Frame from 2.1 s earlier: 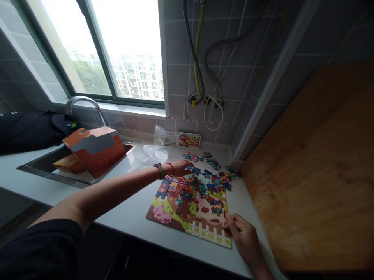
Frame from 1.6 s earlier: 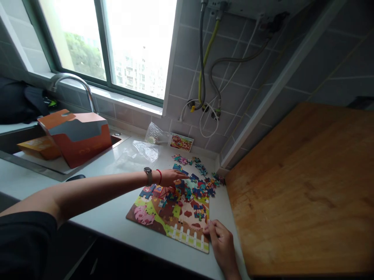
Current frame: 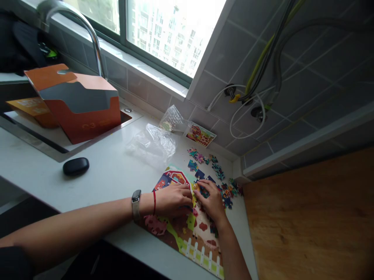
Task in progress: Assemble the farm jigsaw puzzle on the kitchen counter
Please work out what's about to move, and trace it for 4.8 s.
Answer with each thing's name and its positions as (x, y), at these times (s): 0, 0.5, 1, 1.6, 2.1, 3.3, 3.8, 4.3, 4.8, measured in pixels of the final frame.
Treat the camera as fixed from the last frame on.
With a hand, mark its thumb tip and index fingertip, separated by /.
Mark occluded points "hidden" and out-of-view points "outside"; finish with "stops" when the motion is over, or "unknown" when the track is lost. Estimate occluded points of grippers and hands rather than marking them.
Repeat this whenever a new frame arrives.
folded picture leaflet: (200, 135) (200, 135) (215, 142) (214, 181) (215, 178) (202, 195) (204, 196) (206, 195) (208, 193)
left hand: (190, 212)/(191, 208) (192, 208)/(190, 208) (189, 181)/(190, 183) (193, 192)/(196, 163) (191, 182)/(188, 184) (184, 171)/(180, 170) (186, 172)/(182, 166) (187, 176)/(183, 174) (189, 173)/(195, 162)
right hand: (195, 189)/(195, 182) (206, 148)/(209, 143) (223, 149)/(226, 152) (235, 191)/(235, 196) (247, 186)/(246, 178) (219, 216)/(234, 190) (224, 215)/(236, 193) (228, 213)/(239, 190) (233, 206)/(240, 189)

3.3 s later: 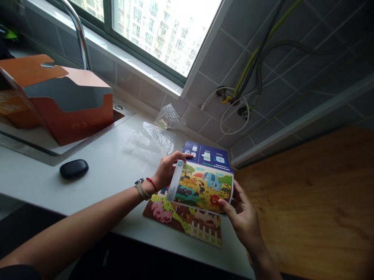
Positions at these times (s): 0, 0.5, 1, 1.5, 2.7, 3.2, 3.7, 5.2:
folded picture leaflet: (202, 184) (203, 185) (205, 184) (207, 182) (211, 184) (214, 183) (213, 185) (214, 207)
left hand: (188, 165)/(185, 164) (190, 167)/(185, 161) (192, 169)/(187, 168) (192, 167)/(195, 157) (194, 170)/(194, 169) (194, 173)/(197, 171) (194, 174)/(197, 170) (193, 193)/(200, 190)
right hand: (220, 199)/(228, 177) (224, 197)/(230, 180) (226, 195)/(233, 177) (230, 190)/(233, 176) (237, 179)/(233, 180) (241, 178)/(238, 178) (242, 178)/(238, 179) (258, 174)/(235, 173)

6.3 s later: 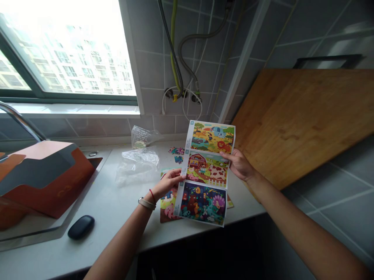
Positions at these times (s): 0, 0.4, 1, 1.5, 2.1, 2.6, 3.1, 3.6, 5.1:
folded picture leaflet: (206, 170) (206, 170) (207, 168) (207, 167) (210, 153) (200, 147) (207, 146) (205, 157) (189, 160)
left hand: (187, 177)/(190, 175) (187, 177)/(190, 175) (187, 178)/(190, 174) (186, 180)/(191, 174) (186, 181)/(187, 179) (177, 165)/(175, 170) (183, 171)/(183, 171) (182, 170)/(183, 173) (174, 162)/(171, 155)
right hand: (219, 154)/(217, 148) (218, 152)/(217, 149) (219, 151)/(219, 147) (220, 150)/(219, 144) (222, 144)/(221, 139) (215, 150)/(213, 144) (224, 138)/(226, 130) (221, 142)/(223, 133) (205, 166)/(201, 165)

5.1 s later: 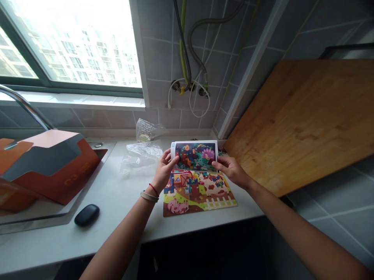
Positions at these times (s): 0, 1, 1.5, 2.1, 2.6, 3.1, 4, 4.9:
folded picture leaflet: (195, 156) (185, 130) (184, 129) (183, 131) (183, 131) (183, 135) (182, 130) (182, 131)
left hand: (179, 157)/(175, 150) (174, 123)/(173, 124) (172, 121)/(169, 122) (191, 164)/(183, 152) (203, 182)/(204, 164) (188, 156)/(189, 146) (172, 129)/(166, 127) (178, 139)/(174, 130)
right hand: (211, 163)/(207, 162) (230, 173)/(224, 173) (228, 172)/(223, 174) (227, 175)/(223, 169) (185, 207)/(184, 180) (201, 183)/(197, 167) (220, 159)/(217, 158) (223, 156)/(219, 156)

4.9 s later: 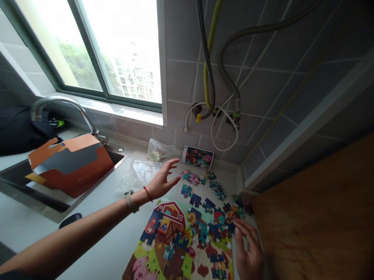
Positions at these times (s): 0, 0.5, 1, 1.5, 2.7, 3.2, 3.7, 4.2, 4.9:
teal and pink puzzle piece: hidden (192, 180) (192, 180) (187, 174) (196, 273) outside stops
dark multicolored puzzle piece cluster: (219, 265) (219, 265) (219, 265) (219, 265) (219, 265) (219, 265) (219, 265) (222, 266) (215, 253)
left hand: (179, 175)/(178, 160) (111, 238)/(117, 224) (112, 251)/(119, 232) (118, 254)/(123, 227) (115, 253)/(122, 242) outside/(159, 264) (200, 248)/(199, 247) outside (170, 231)/(175, 230)
right hand: (237, 228)/(232, 221) (235, 228)/(230, 221) (213, 182)/(213, 175) (184, 180)/(189, 173) outside/(195, 255) outside outside (219, 273)/(223, 260) (215, 267)/(212, 255)

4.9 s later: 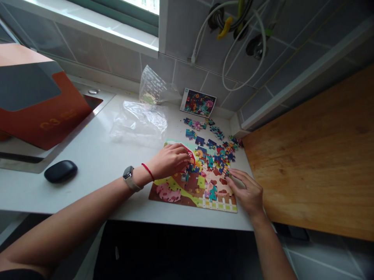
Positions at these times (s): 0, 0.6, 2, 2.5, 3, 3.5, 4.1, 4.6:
left hand: (188, 162)/(192, 161) (181, 156)/(187, 151) (185, 158)/(188, 158) (184, 159)/(187, 159) (185, 159)/(187, 159) (190, 163)/(190, 163) stops
right hand: (228, 178)/(226, 172) (207, 149)/(204, 147) (208, 150)/(210, 141) (229, 144)/(228, 139) (248, 161)/(241, 158) (225, 163)/(218, 160) (223, 153)/(210, 155) (214, 148)/(208, 151)

